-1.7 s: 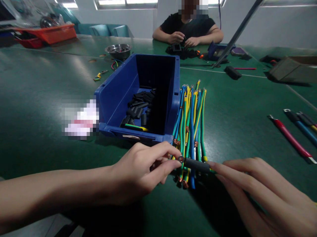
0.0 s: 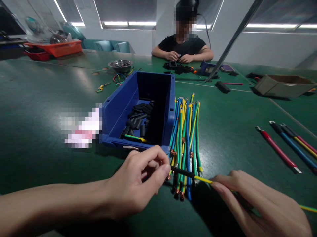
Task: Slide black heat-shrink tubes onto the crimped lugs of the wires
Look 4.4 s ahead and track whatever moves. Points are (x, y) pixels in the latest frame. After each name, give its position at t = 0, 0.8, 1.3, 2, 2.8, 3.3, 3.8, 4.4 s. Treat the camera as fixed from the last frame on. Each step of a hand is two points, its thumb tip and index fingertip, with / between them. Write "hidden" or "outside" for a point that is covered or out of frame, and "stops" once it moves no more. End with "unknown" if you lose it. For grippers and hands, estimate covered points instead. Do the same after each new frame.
long green-yellow wire with ring lug: (238, 191) (236, 189) (233, 189) (236, 191) (238, 195) (233, 184) (229, 186) (225, 170)
black heat-shrink tube: (183, 172) (186, 174) (183, 173) (185, 174) (185, 178) (181, 177) (174, 170) (194, 132)
left hand: (169, 167)/(165, 175) (166, 173)/(169, 175) (167, 171)/(165, 179) (168, 170)/(169, 175) (169, 175)/(167, 181) (164, 173)/(158, 183) (155, 160)/(154, 171) (152, 160)/(159, 160)
right hand: (215, 189)/(213, 188) (216, 192)/(210, 186) (216, 188)/(211, 183) (217, 191)/(212, 186) (218, 193)/(197, 177) (228, 188)/(218, 181) (229, 191)/(223, 189) (222, 170)/(221, 185)

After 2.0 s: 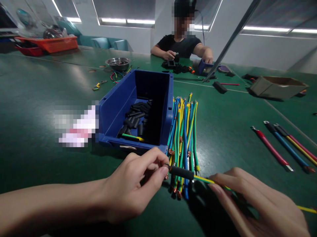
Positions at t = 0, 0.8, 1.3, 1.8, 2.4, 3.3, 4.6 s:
long green-yellow wire with ring lug: (232, 190) (234, 194) (229, 183) (225, 185) (222, 169) (231, 176) hidden
black heat-shrink tube: (182, 173) (183, 177) (178, 176) (171, 170) (192, 131) (215, 122) hidden
left hand: (165, 169)/(166, 175) (166, 174)/(164, 181) (161, 173)/(155, 183) (153, 160)/(151, 171) (150, 160)/(157, 160) (161, 150)/(151, 152) (160, 150)/(151, 152)
right hand: (213, 190)/(209, 185) (215, 191)/(195, 176) (224, 186)/(215, 180) (225, 190)/(220, 188) (218, 169)/(217, 184) (228, 152)/(216, 143) unknown

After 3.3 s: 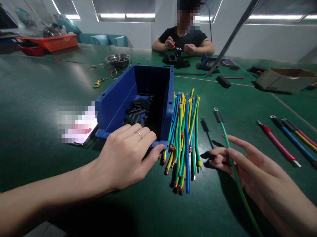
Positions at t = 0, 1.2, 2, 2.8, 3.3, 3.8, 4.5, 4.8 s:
long green-yellow wire with ring lug: hidden hidden (238, 175) (239, 179) (254, 176) (281, 180) (315, 180) outside
black heat-shrink tube: (218, 117) hidden (206, 126) (211, 126) (219, 125) (233, 128) (263, 127) (272, 125)

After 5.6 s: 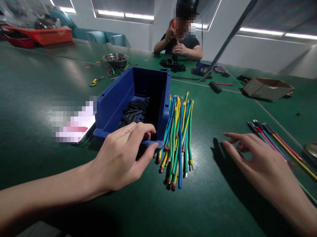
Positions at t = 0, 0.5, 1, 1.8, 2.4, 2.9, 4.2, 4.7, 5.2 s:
blue wire with flat metal lug: hidden hidden hidden hidden hidden hidden (187, 130) (193, 127) (198, 126)
left hand: (154, 143)/(155, 134) (149, 149)/(162, 145) (156, 152)/(170, 151) (159, 148)/(164, 149) (158, 148)/(164, 150) (157, 148)/(162, 152) (155, 149)/(160, 153) stops
right hand: (223, 148)/(224, 138) (194, 171)/(188, 144) (196, 171)/(189, 143) (184, 194)/(188, 136) (183, 191)/(183, 143) (186, 168)/(184, 138) (186, 151)/(185, 128) (201, 148)/(191, 138) (204, 136)/(202, 124)

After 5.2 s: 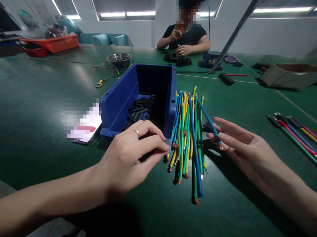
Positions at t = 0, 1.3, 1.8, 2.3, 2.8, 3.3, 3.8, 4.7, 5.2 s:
blue wire with flat metal lug: (210, 122) (211, 125) (245, 112) (244, 136) (243, 163) (230, 160) (226, 166) (235, 167) (243, 167)
black heat-shrink tube: hidden hidden hidden hidden (157, 145) (157, 142) (159, 144) (166, 156) (167, 156)
left hand: (162, 147)/(168, 151) (165, 148)/(170, 149) (166, 147)/(171, 145) (165, 149)/(168, 143) (163, 148)/(165, 142) (163, 147)/(163, 139) (163, 147)/(165, 141) (170, 158)/(173, 151) (173, 160)/(175, 153)
right hand: (217, 133)/(214, 120) (214, 143)/(207, 122) (230, 132)/(228, 128) unknown

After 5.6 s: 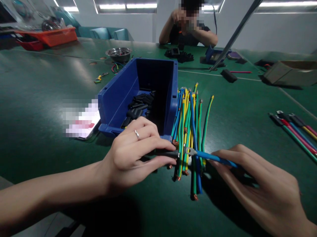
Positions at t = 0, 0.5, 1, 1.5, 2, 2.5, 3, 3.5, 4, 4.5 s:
blue wire with flat metal lug: (238, 167) (239, 168) (237, 170) (238, 173) (235, 171) (233, 169) (240, 165) (232, 171) (228, 173) (227, 173)
black heat-shrink tube: (166, 153) (166, 154) (167, 153) (167, 152) (167, 154) (167, 155) (168, 159) (170, 159) (172, 163) (174, 166)
left hand: (173, 159)/(175, 150) (172, 153)/(174, 152) (174, 157)/(175, 149) (174, 156)/(175, 149) (174, 156)/(175, 150) (175, 157)/(174, 152) (175, 161)/(176, 157) (176, 161)/(177, 155) (178, 167)/(178, 159) (181, 172)/(179, 160)
right hand: (214, 168)/(212, 160) (216, 170)/(213, 163) (218, 170)/(212, 165) (220, 175)/(214, 169) (216, 172)/(212, 165) (212, 168)/(209, 162) (231, 165)/(218, 156) (221, 172)/(211, 162) (215, 175)/(206, 164) (214, 173)/(202, 164)

